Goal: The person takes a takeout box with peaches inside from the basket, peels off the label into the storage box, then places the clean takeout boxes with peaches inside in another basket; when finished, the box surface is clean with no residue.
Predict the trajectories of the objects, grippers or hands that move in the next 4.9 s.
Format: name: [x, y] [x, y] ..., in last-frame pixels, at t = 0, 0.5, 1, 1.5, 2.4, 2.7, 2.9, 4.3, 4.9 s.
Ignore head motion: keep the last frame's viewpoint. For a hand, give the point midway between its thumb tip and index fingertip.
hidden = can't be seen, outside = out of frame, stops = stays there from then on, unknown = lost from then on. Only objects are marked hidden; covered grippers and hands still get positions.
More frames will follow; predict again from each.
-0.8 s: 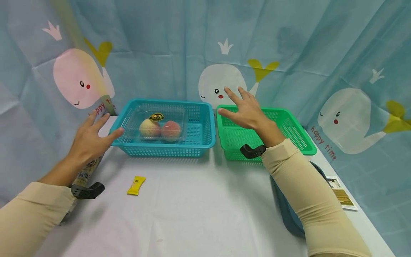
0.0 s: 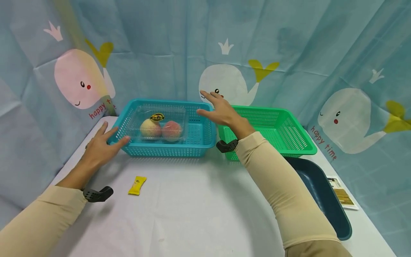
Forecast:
clear plastic takeout box with two peaches: [158, 124] [158, 124] [158, 124] [157, 124] [161, 124] [168, 117] [171, 115] [200, 173] [203, 189]
round black and gold label sticker: [157, 117] [157, 117] [157, 117] [157, 117] [162, 115] [169, 107] [172, 105] [201, 163] [204, 180]
right hand: [195, 100] [182, 104] [175, 109] [172, 116] [181, 112] [191, 106] [197, 106] [236, 166] [234, 184]

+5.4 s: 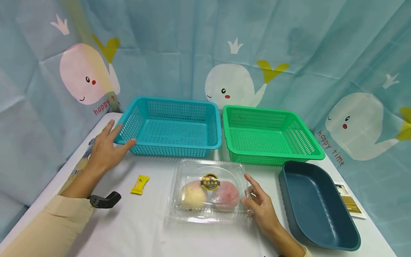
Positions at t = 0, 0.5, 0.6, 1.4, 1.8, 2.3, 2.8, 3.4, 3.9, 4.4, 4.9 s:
left hand: [121, 130] [142, 139] [145, 143] [162, 165] [172, 173] [179, 180] [180, 184] stops
right hand: [240, 188] [241, 188] [241, 188] [241, 187] [241, 187] [241, 187] [252, 170] [228, 158] [210, 166] [205, 175] [205, 180]

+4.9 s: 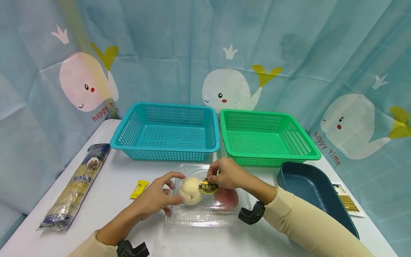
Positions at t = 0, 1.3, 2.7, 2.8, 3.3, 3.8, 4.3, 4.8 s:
round black and gold label sticker: [208, 187] [246, 171] [296, 186] [296, 187] [294, 190] stops
right hand: [205, 182] [244, 166] [295, 181] [294, 182] [291, 186] [292, 187] [287, 190] [282, 186]

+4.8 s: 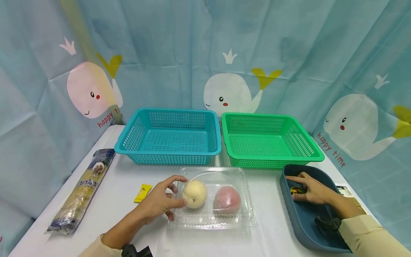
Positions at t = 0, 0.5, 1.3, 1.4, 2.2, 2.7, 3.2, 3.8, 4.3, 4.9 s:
clear plastic takeout box with two peaches: [211, 198] [211, 198] [211, 198] [210, 198] [211, 198] [219, 191] [245, 140] [273, 129] [277, 139] [276, 142]
left hand: [182, 195] [182, 195] [182, 194] [182, 194] [180, 198] [179, 191] [206, 140] [245, 126] [255, 135] [253, 135]
right hand: [285, 189] [284, 185] [311, 143] [311, 140] [309, 152] stops

